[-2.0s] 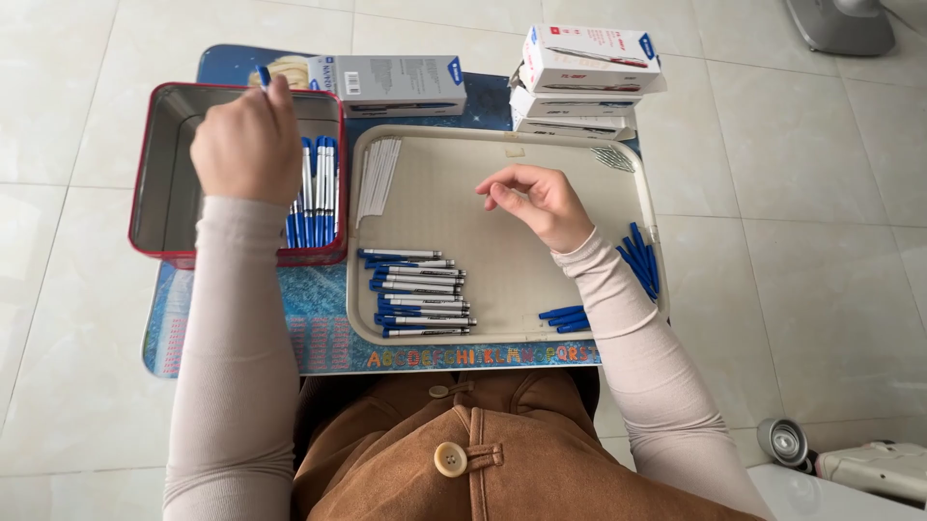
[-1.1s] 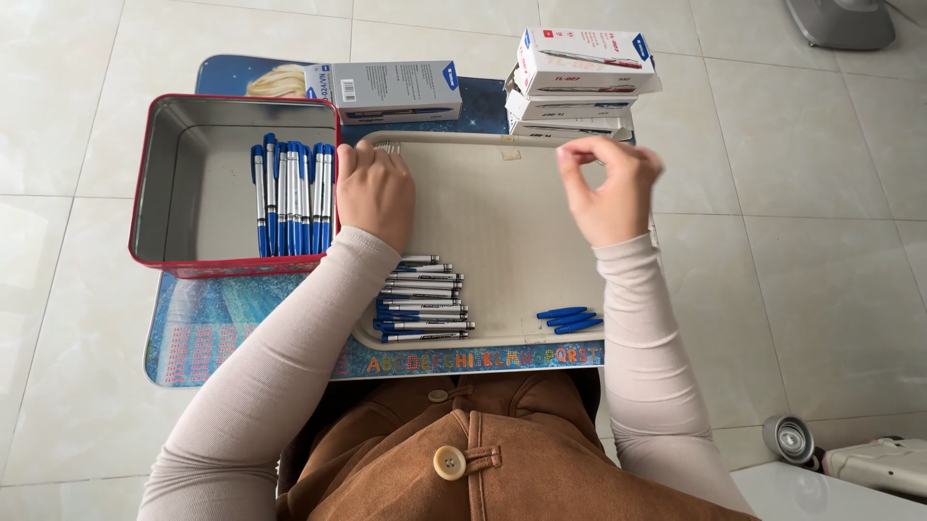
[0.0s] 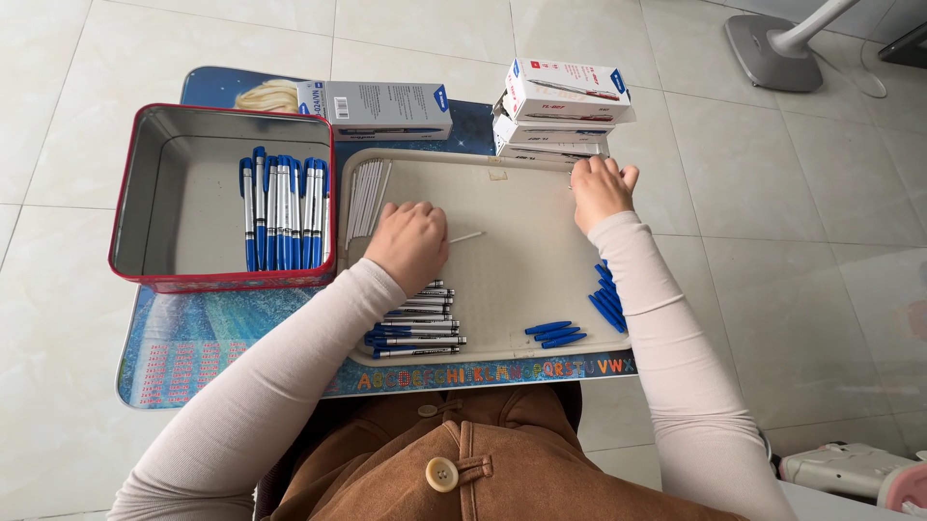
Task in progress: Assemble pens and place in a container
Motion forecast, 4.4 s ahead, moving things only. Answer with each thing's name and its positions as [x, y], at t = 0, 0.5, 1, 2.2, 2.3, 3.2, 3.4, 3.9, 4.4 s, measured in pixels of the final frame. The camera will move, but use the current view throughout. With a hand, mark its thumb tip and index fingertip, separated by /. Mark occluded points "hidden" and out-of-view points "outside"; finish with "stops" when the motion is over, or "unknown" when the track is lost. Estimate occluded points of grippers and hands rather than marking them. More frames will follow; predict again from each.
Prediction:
thin white ink refill: [458, 239] [456, 232] [450, 216] [457, 208] [458, 211] [458, 216] [457, 212] [450, 203] [457, 218]
small metal spring: hidden hidden [480, 212] [474, 207] [473, 210] [473, 216] [470, 212] [464, 202] hidden
blue pen grip section: [547, 327] [547, 327] [547, 327] [547, 327] [547, 327] [543, 291] [522, 213] [503, 207] [481, 218]
left hand: [438, 246]/[431, 240] [436, 229]/[437, 222] [428, 218]/[427, 215] [447, 210]/[442, 211] [447, 211]/[443, 211] [447, 214]/[442, 216] [445, 210]/[441, 211] [436, 201]/[434, 203] [454, 215]/[450, 215]
right hand: [587, 194]/[580, 188] [501, 212]/[493, 208] [488, 212]/[484, 210] [523, 222]/[515, 213] [548, 281]/[540, 273] [548, 299]/[537, 296] [527, 221]/[519, 213] [503, 212]/[496, 200] [477, 222]/[472, 212]

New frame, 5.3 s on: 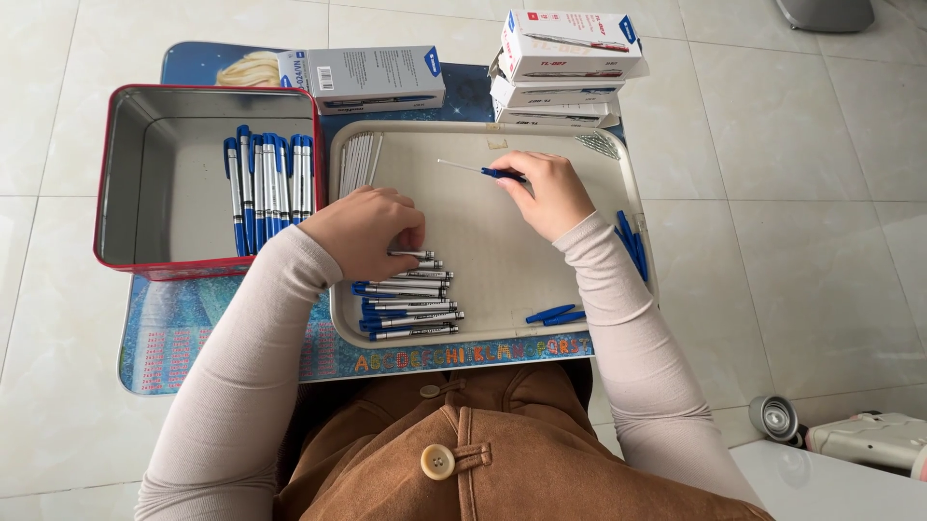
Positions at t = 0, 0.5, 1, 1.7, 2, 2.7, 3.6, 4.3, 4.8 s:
blue pen grip section: [503, 174] [499, 182] [492, 180] [472, 194] [468, 199] [469, 199] [466, 196] [461, 194] [472, 192]
white pen barrel with blue clip: [408, 255] [417, 183] [415, 182] [439, 195] [445, 200] [447, 202] hidden [442, 195] hidden
left hand: [416, 263]/[412, 253] [434, 186]/[431, 177] [417, 188]/[421, 175] [445, 200]/[444, 192] [455, 200]/[456, 196] [453, 201]/[453, 199] [457, 201]/[452, 194] [445, 196]/[444, 189] [449, 188]/[448, 199]
right hand: [500, 179]/[492, 171] [495, 186]/[484, 177] [488, 182]/[478, 175] [464, 195]/[451, 188] [470, 189]/[462, 164] [467, 189]/[465, 206] [467, 183]/[462, 208] [465, 185]/[461, 206] [473, 178]/[482, 220]

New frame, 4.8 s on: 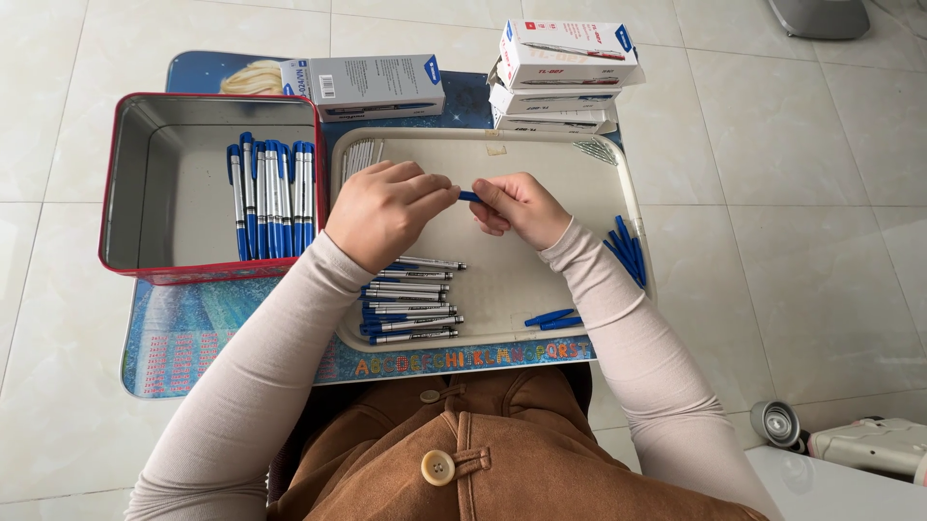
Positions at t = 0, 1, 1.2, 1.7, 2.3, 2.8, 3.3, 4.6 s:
blue pen grip section: [471, 195] [463, 199] [466, 186] [467, 190] [464, 201] [469, 201] [458, 205] [450, 225]
white pen barrel with blue clip: hidden hidden [434, 187] [437, 192] [435, 198] [433, 203] [442, 207] [409, 200]
left hand: [448, 191]/[447, 202] [448, 197]/[444, 198] [443, 190]/[437, 188] [443, 193]/[437, 192] [449, 201]/[444, 203] [444, 205]/[436, 201] [447, 207]/[441, 207] [380, 157]/[444, 161]
right hand: [472, 181]/[480, 223] [464, 179]/[459, 216] [460, 192]/[456, 193] [461, 190]/[456, 195] [462, 188]/[452, 204] [451, 204]/[450, 200] [455, 205]/[450, 212] [451, 227]/[437, 239]

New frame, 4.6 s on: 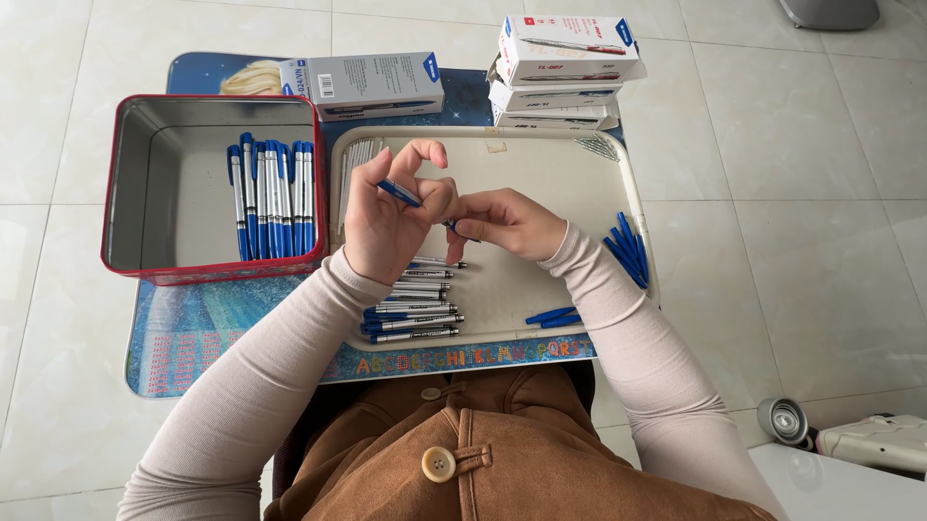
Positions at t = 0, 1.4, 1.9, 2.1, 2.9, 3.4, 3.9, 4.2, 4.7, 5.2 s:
blue pen grip section: [452, 224] [227, 240] stops
white pen barrel with blue clip: [410, 200] [216, 183] stops
thin white ink refill: hidden hidden hidden [417, 167] [420, 171] [427, 172] [432, 176] [450, 169] [450, 170] [459, 169]
left hand: [378, 158]/[444, 162] [384, 193]/[389, 195] [380, 178]/[379, 176] [390, 189]/[388, 184] [397, 198]/[396, 192] [402, 196]/[399, 186] [401, 185]/[408, 171] [413, 184]/[435, 170] [423, 182]/[439, 172] [443, 171]/[440, 177]
right hand: [451, 227]/[437, 240] [558, 148]/[554, 145] [609, 165]/[605, 156] [612, 161]/[611, 155] [607, 161]/[609, 151] [607, 171]/[609, 173] [485, 171]/[471, 168] [490, 165]/[476, 162] [484, 167]/[470, 165] [514, 214]/[505, 204]

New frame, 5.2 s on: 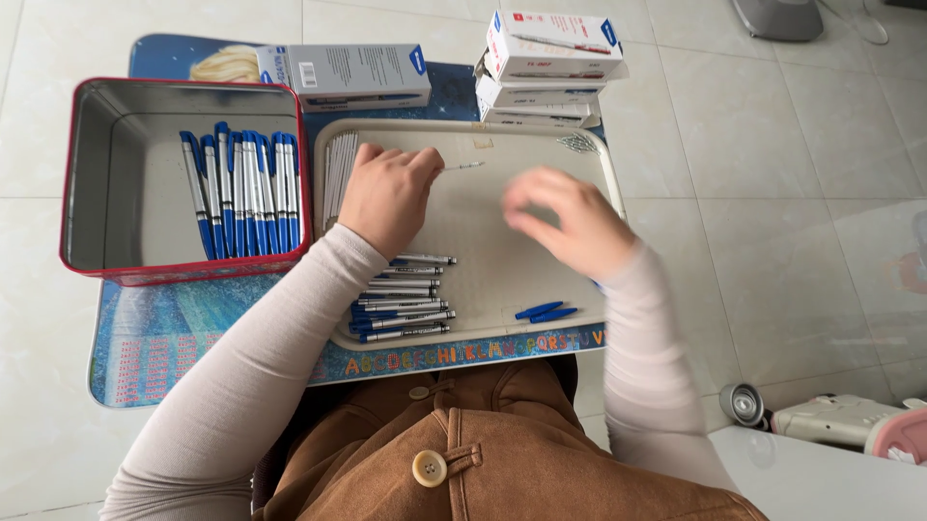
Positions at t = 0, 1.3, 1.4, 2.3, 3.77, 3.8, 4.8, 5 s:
thin white ink refill: [452, 168] [426, 153] [426, 156] [434, 169] [443, 149] [444, 149] hidden hidden
small metal spring: [469, 165] [444, 149] [444, 153] hidden hidden hidden hidden hidden
blue pen grip section: [537, 310] [485, 151] [483, 152] [462, 169] [490, 151] [490, 151] [456, 178] [452, 184]
white pen barrel with blue clip: [417, 259] [417, 259] [417, 259] [417, 259] [397, 151] [398, 151] [438, 179] [439, 183]
left hand: [436, 170]/[433, 176] [408, 152]/[408, 159] [411, 155]/[409, 163] [424, 167]/[421, 172] [389, 156]/[393, 148] [391, 153]/[395, 147] [438, 180]/[442, 177] [445, 186]/[448, 181]
right hand: [511, 215]/[503, 205] [491, 156]/[478, 147] [490, 156]/[478, 148] [465, 173]/[456, 166] [491, 152]/[475, 147] [490, 152]/[474, 147] [462, 177]/[456, 172] [459, 175]/[453, 174]

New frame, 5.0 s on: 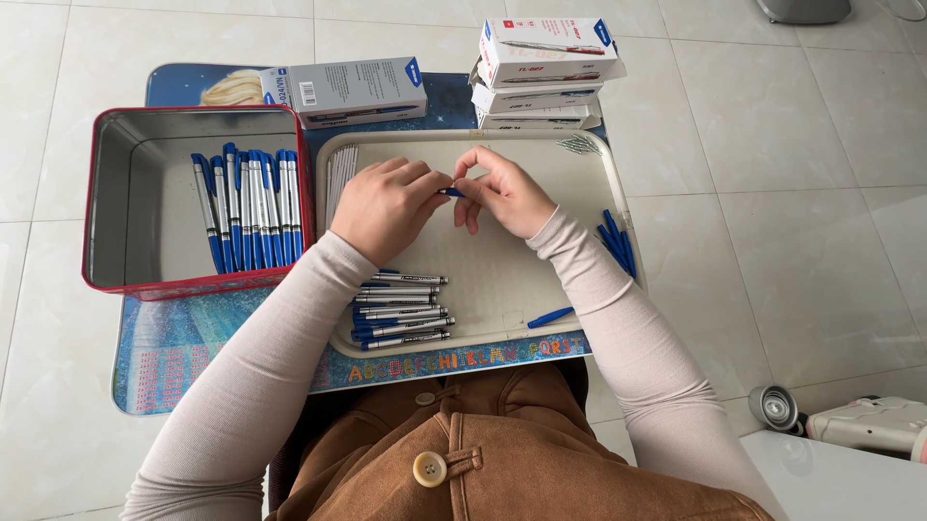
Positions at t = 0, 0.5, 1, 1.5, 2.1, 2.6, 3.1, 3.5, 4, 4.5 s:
blue pen grip section: [455, 191] [453, 185] [454, 181] [462, 182] [464, 186] [463, 187] [451, 185] [439, 214] stops
white pen barrel with blue clip: [437, 191] [434, 185] [429, 183] [429, 184] [431, 187] [431, 188] [400, 171] [398, 190] stops
left hand: [443, 193]/[445, 188] [438, 185]/[439, 183] [436, 184]/[435, 178] [432, 187]/[430, 178] [434, 192]/[431, 183] [436, 193]/[432, 185] [307, 120]/[385, 92] [363, 149]/[431, 156] stops
right hand: [456, 182]/[450, 181] [459, 172]/[458, 193] [453, 168]/[458, 196] [450, 183]/[446, 181] [445, 189]/[444, 183] [446, 190]/[448, 191] [455, 184]/[436, 198] [438, 215]/[422, 228] [435, 220]/[423, 234] [435, 221]/[423, 235]

